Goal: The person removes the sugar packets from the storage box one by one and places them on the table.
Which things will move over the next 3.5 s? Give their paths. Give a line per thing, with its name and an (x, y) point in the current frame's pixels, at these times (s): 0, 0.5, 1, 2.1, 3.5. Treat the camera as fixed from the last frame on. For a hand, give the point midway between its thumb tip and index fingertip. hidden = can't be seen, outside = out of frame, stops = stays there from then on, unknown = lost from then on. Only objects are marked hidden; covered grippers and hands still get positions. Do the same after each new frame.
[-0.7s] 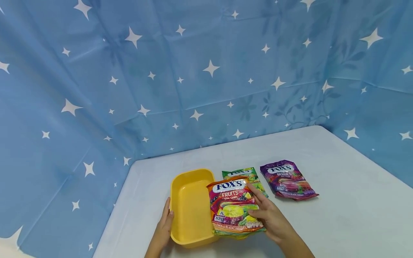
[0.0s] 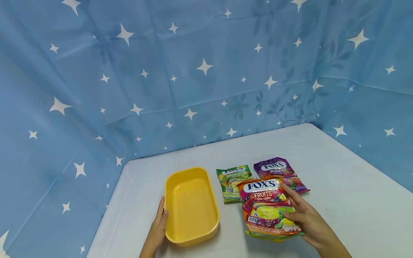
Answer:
red Fox's Fruits candy packet: (268, 209) (273, 212) (273, 220) (275, 224) (276, 225)
right hand: (285, 196) (290, 199) (288, 207) (292, 212) (292, 215)

